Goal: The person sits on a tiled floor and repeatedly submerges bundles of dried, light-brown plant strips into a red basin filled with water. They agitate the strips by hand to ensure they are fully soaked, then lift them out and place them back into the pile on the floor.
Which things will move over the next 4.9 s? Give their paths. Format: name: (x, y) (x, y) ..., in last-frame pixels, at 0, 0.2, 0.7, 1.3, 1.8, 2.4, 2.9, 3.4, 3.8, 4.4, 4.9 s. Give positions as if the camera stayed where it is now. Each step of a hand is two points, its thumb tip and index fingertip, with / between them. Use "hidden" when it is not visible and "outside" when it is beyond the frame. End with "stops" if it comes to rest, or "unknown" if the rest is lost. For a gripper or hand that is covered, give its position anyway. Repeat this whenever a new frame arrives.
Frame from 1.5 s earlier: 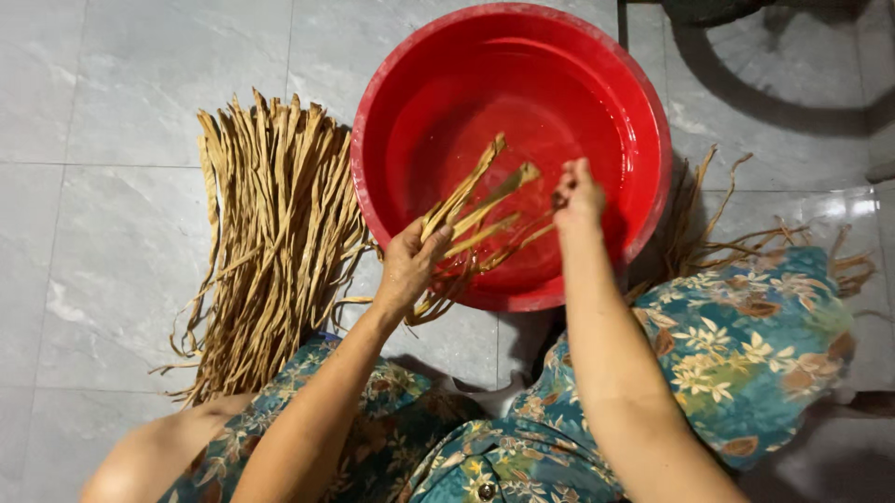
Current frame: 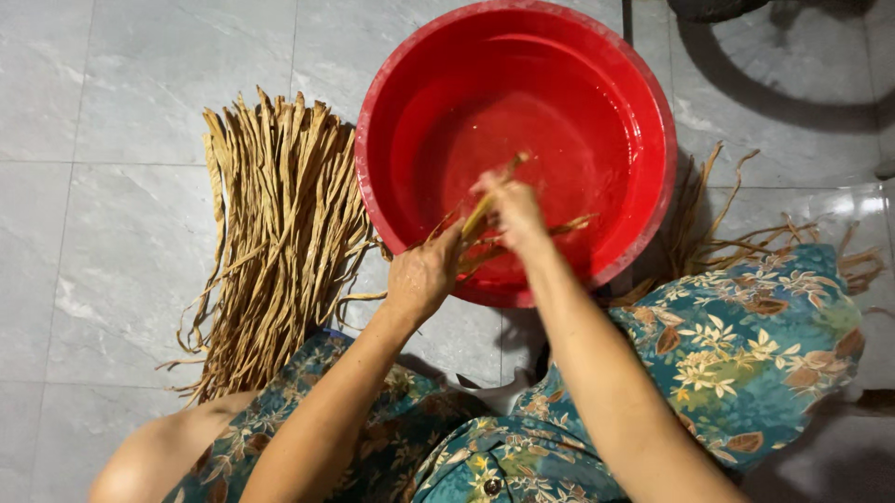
bundle of light-brown plant strips: (466, 240) (447, 239) (444, 215) (486, 184) (706, 48) outside hidden hidden hidden hidden hidden
bundle of light-brown plant strips: hidden hidden hidden hidden hidden hidden hidden hidden (280, 241) (272, 235) (173, 179)
left hand: (461, 245)/(461, 219) (441, 234)/(441, 218) (420, 189)/(408, 169) (423, 193)/(416, 175) (431, 167)/(426, 146) (389, 177)/(385, 157) (346, 187)/(344, 173) (278, 249)/(266, 247) (312, 253)/(288, 243) (282, 243)/(273, 246) (223, 179)/(202, 184)
right hand: (490, 176)/(480, 193) (569, 145)/(556, 151) (471, 191)/(453, 172) (505, 234)/(502, 239) (794, 86)/(785, 81) (871, 327)/(881, 323) (660, 338)/(666, 335) (736, 128)/(740, 95) (583, 199)/(582, 168) (585, 212)/(579, 174) (512, 207)/(499, 129)

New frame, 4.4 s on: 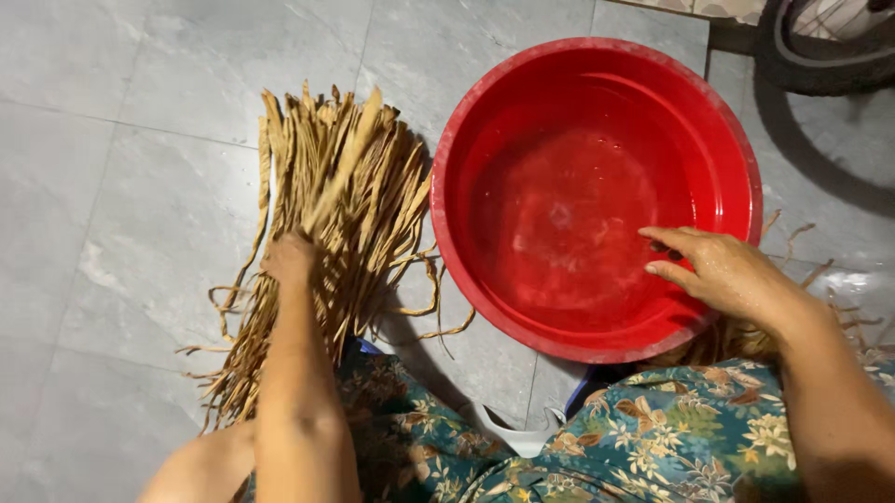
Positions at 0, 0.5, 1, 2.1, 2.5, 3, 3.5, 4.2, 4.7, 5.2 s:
bundle of light-brown plant strips: (310, 231) (256, 183) (559, 115) (544, 159) (537, 162) stops
single light-brown plant strip: hidden hidden hidden hidden (560, 164) (629, 146) (569, 229) (554, 227) (570, 193) (572, 218)
left hand: (313, 235)/(303, 237) (289, 179)/(266, 180) (534, 191)/(584, 153) (518, 242)/(507, 238) (506, 237)/(482, 209) (515, 245)/(507, 257) (437, 277)/(433, 290) (423, 266)/(415, 290) (476, 255)/(475, 254) (507, 258)/(498, 274)
right hand: (648, 271)/(645, 230) (586, 261)/(591, 182) (541, 205)/(557, 182) (522, 235)/(517, 233) (546, 244)/(541, 244) (527, 219)/(518, 228) (658, 187)/(632, 193) (631, 187)/(612, 202) (585, 214)/(560, 224) (599, 190)/(590, 201)

